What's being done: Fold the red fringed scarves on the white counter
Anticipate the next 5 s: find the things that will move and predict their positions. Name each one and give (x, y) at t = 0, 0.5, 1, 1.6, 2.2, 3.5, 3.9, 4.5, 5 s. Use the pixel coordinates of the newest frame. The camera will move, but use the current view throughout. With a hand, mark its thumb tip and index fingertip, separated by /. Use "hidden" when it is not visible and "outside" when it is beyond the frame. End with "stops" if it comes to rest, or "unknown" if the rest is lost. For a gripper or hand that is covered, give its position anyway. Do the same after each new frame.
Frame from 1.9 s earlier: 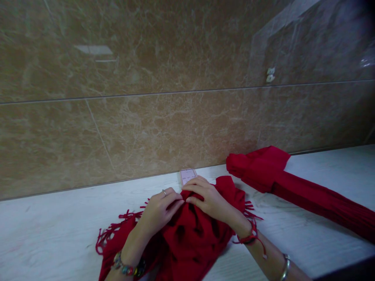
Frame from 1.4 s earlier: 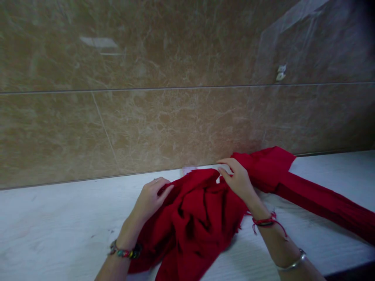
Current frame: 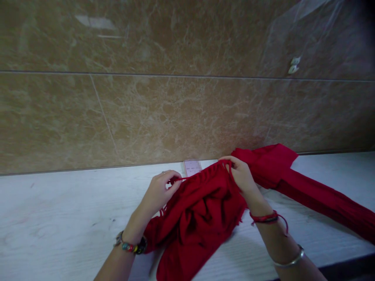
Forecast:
left hand: (180, 181)/(181, 182) (178, 179)/(183, 179) (177, 185)/(184, 183) (178, 178)/(181, 179) (174, 177)/(175, 180) (175, 183)/(176, 169) (170, 171)/(167, 159) (171, 174)/(172, 163) (181, 178)/(183, 174)
right hand: (222, 165)/(218, 162) (229, 162)/(224, 154) (211, 171)/(207, 172) (192, 181)/(188, 181) (206, 167)/(203, 169) (213, 165)/(210, 165) (183, 180)/(179, 166) (196, 169)/(191, 170) (193, 175)/(190, 168)

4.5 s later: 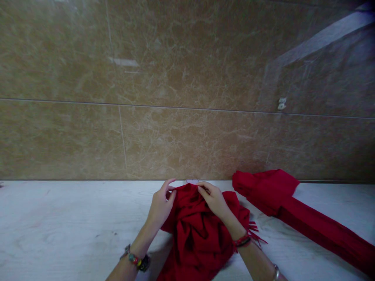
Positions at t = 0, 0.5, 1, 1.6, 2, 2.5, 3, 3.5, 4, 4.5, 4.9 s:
red fringed scarf: (198, 233) (199, 239) (200, 233) (195, 235) (196, 232) (194, 234) (192, 239) (194, 235) (194, 236) (195, 233) (195, 240)
left hand: (175, 191)/(176, 181) (184, 195)/(186, 191) (165, 193)/(169, 183) (160, 202)/(166, 188) (172, 201)/(177, 184) (181, 195)/(183, 197) (182, 199)/(185, 200) (176, 196)/(180, 200) (172, 194)/(176, 193) (180, 197)/(180, 198) (184, 201)/(184, 202)
right hand: (198, 188)/(193, 188) (194, 193)/(192, 186) (223, 174)/(221, 175) (224, 179)/(224, 182) (219, 181)/(218, 182) (219, 179)/(216, 177) (195, 196)/(195, 199) (207, 187)/(204, 180) (202, 190)/(202, 193) (220, 180)/(220, 180) (205, 194)/(198, 194)

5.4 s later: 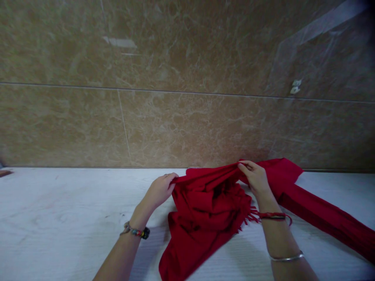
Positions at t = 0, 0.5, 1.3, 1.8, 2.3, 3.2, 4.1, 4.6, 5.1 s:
red fringed scarf: (202, 212) (200, 219) (203, 212) (199, 208) (175, 146) (187, 211) (189, 215) (189, 214) (193, 216)
left hand: (173, 183)/(179, 181) (185, 184)/(188, 190) (185, 189)/(179, 190) (175, 179)/(173, 183) (134, 88)/(131, 96) (178, 190)/(176, 189) (185, 193)/(186, 196) (181, 190)/(182, 191) (177, 188)/(182, 190)
right hand: (237, 164)/(236, 164) (197, 185)/(191, 183) (244, 159)/(240, 161) (238, 170)/(236, 172) (242, 99)/(239, 106) (186, 194)/(181, 190) (194, 193)/(188, 191) (198, 184)/(193, 183) (204, 181)/(200, 173)

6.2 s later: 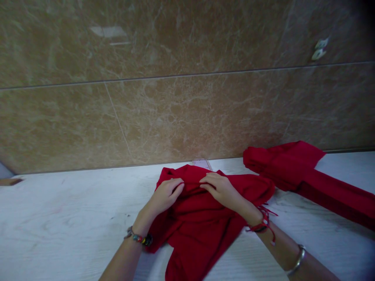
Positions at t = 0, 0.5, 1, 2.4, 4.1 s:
red fringed scarf: (202, 214) (205, 212) (207, 211) (208, 200) (167, 198)
left hand: (184, 184)/(184, 191) (177, 181)/(182, 184) (181, 185)/(185, 188) (182, 185)/(187, 186) (159, 164)/(165, 161)
right hand: (201, 183)/(198, 185) (210, 175)/(207, 166) (204, 181)/(202, 186) (212, 177)/(208, 180) (243, 159)/(241, 163)

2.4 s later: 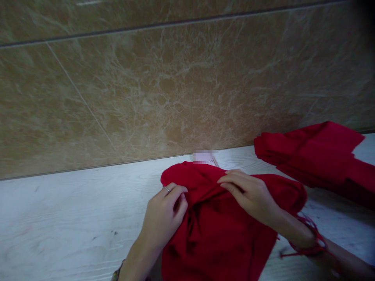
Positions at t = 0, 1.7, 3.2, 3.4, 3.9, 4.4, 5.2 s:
red fringed scarf: (220, 219) (161, 214) (143, 230) (142, 229) (171, 222) (173, 226) (174, 227)
left hand: (181, 196)/(188, 196) (149, 167)/(157, 161) (196, 185)/(196, 190) (203, 189)/(202, 193) (184, 184)/(191, 181) (186, 180)/(188, 183) (189, 186)/(189, 186)
right hand: (223, 184)/(218, 187) (263, 153)/(258, 157) (233, 180)/(232, 181) (223, 195)/(217, 185) (245, 169)/(242, 171) (245, 169)/(239, 172) (246, 169)/(239, 171)

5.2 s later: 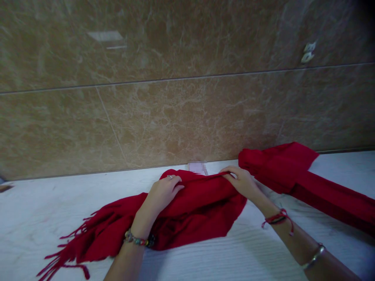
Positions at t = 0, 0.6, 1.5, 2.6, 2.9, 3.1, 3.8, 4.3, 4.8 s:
red fringed scarf: (168, 215) (171, 218) (178, 214) (181, 209) (178, 214) (177, 212) (179, 215) (175, 211) (177, 215)
left hand: (181, 185)/(181, 186) (191, 185)/(191, 187) (179, 180)/(182, 180) (177, 177)/(177, 177) (182, 178)/(183, 180) (174, 171)/(175, 174) (190, 183)/(195, 179) (151, 166)/(154, 165) (179, 177)/(184, 174)
right hand: (224, 174)/(219, 176) (209, 184)/(205, 178) (212, 180)/(210, 168) (244, 162)/(241, 161) (215, 182)/(210, 171) (213, 188)/(203, 186) (209, 190)/(208, 189) (211, 181)/(208, 184) (214, 182)/(209, 184)

